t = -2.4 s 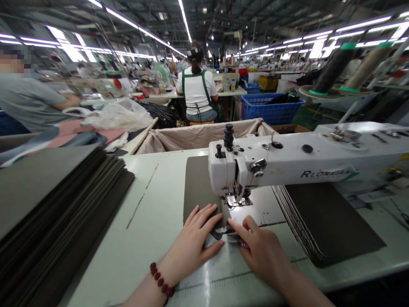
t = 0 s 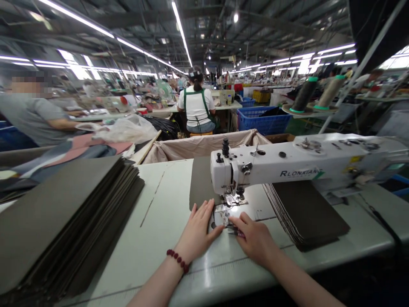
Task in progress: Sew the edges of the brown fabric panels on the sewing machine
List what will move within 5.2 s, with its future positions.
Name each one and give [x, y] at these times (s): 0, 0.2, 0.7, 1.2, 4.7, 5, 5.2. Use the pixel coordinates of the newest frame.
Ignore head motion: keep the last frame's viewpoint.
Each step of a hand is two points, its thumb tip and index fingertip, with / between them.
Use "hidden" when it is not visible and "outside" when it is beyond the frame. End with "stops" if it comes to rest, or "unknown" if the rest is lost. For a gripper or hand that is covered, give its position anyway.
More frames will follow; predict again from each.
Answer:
brown fabric panel: [203, 180] [185, 219] [186, 264] [179, 271] [60, 197] stops
brown fabric panel: [307, 205] [307, 205] [307, 205] [307, 205] [261, 264] [210, 272] [202, 270]
small thread snips: [238, 231] [240, 232] [244, 224] [286, 278] hidden hidden [236, 239]
left hand: [219, 223]/[212, 202] [200, 218]/[193, 205] [180, 282]/[196, 260] [252, 285]/[255, 275] [234, 285]/[249, 259] [227, 274]/[236, 248] [212, 257]/[220, 234]
right hand: [240, 234]/[231, 220] [242, 235]/[232, 221] [245, 227]/[237, 219] [283, 285]/[280, 280] outside unknown

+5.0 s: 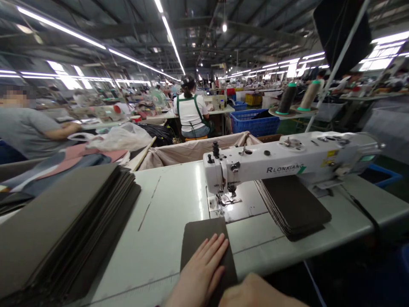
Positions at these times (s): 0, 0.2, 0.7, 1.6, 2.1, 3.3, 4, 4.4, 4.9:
brown fabric panel: [208, 269] [200, 267] [212, 252] [212, 252] [211, 252] [207, 226] [202, 203] [200, 192] [199, 185]
left hand: [223, 267]/[231, 242] [208, 252]/[215, 230] [221, 235]/[222, 212] [220, 235]/[221, 212] [218, 233]/[221, 213] [217, 231]/[220, 214] [217, 231]/[219, 213] [216, 229]/[218, 212] [219, 225]/[215, 203]

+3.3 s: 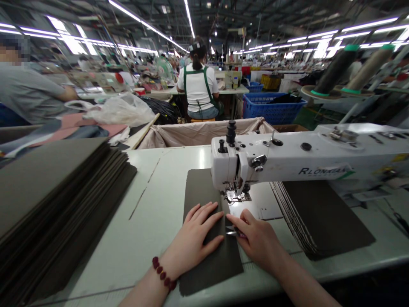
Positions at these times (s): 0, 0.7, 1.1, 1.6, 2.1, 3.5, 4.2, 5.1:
brown fabric panel: [208, 223] [204, 196] [202, 183] [201, 174] [200, 174] [189, 195] [162, 292] [163, 297]
small thread snips: [236, 232] [237, 233] [237, 233] [237, 233] [236, 232] [240, 233] [274, 272] [267, 305]
left hand: [220, 236]/[225, 214] [220, 236]/[224, 214] [219, 233]/[222, 211] [222, 228]/[220, 201] [221, 228]/[219, 200] [202, 212]/[197, 196] [183, 286]/[194, 261] [242, 306]/outside
right hand: [240, 234]/[228, 216] [241, 235]/[229, 216] [241, 234]/[229, 218] [242, 235]/[229, 219] [242, 234]/[229, 219] [241, 235]/[230, 222] [274, 284]/[271, 279] outside

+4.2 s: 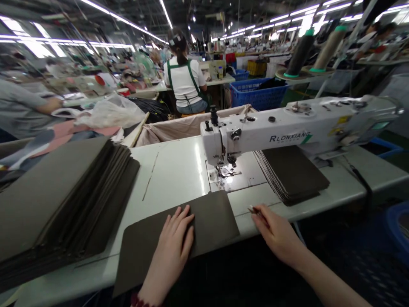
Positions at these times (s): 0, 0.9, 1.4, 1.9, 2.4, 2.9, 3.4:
brown fabric panel: [178, 237] [177, 237] [177, 237] [178, 238] [178, 237] [182, 233] [212, 250]
small thread snips: [256, 211] [253, 234] [249, 241] [250, 241] [252, 233] [246, 238] [286, 206]
left hand: [193, 233]/[199, 217] [235, 236]/[240, 239] [234, 239]/[238, 239] [236, 239]/[240, 239] [233, 238]/[237, 238] [177, 278]/[175, 272] [133, 253]/[140, 245]
right hand: [255, 217]/[254, 217] [252, 239]/[254, 243] [252, 245]/[253, 250] [250, 244]/[252, 249] [246, 237]/[244, 230] [246, 239]/[237, 228] [274, 209]/[278, 220]

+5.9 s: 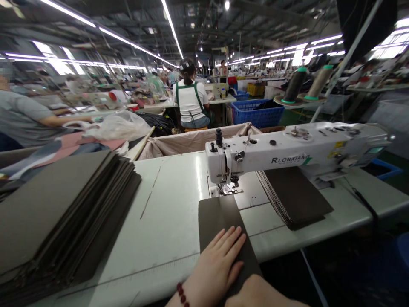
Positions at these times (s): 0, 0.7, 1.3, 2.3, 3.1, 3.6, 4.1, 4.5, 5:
brown fabric panel: [225, 247] [208, 247] [206, 250] [196, 249] [195, 245] [195, 245] [196, 243] [204, 238] [212, 228]
small thread snips: hidden [231, 213] [234, 215] [235, 209] [231, 188] [228, 187] [232, 187] [233, 192] [233, 193]
left hand: [238, 264]/[248, 236] [217, 223]/[221, 210] [220, 229]/[223, 213] [213, 219]/[215, 203] [211, 225]/[215, 208] [211, 225]/[215, 208] [212, 224]/[216, 207] [214, 221]/[219, 204] [218, 219]/[222, 201]

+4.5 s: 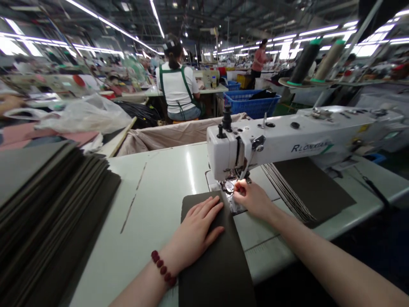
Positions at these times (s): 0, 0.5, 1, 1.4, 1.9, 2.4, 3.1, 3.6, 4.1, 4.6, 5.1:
brown fabric panel: [212, 254] [220, 242] [218, 232] [218, 232] [218, 233] [218, 232] [219, 234] [215, 230] [215, 221] [210, 207] [202, 186]
small thread snips: [240, 189] [240, 191] [239, 193] [238, 191] [239, 192] [238, 192] [248, 208] stops
right hand: [237, 193]/[237, 194] [237, 193]/[237, 193] [237, 192]/[236, 193] [236, 191]/[237, 194] [236, 191]/[237, 194] [236, 190]/[237, 194] [252, 211]/[242, 198] [251, 212]/[242, 204] stops

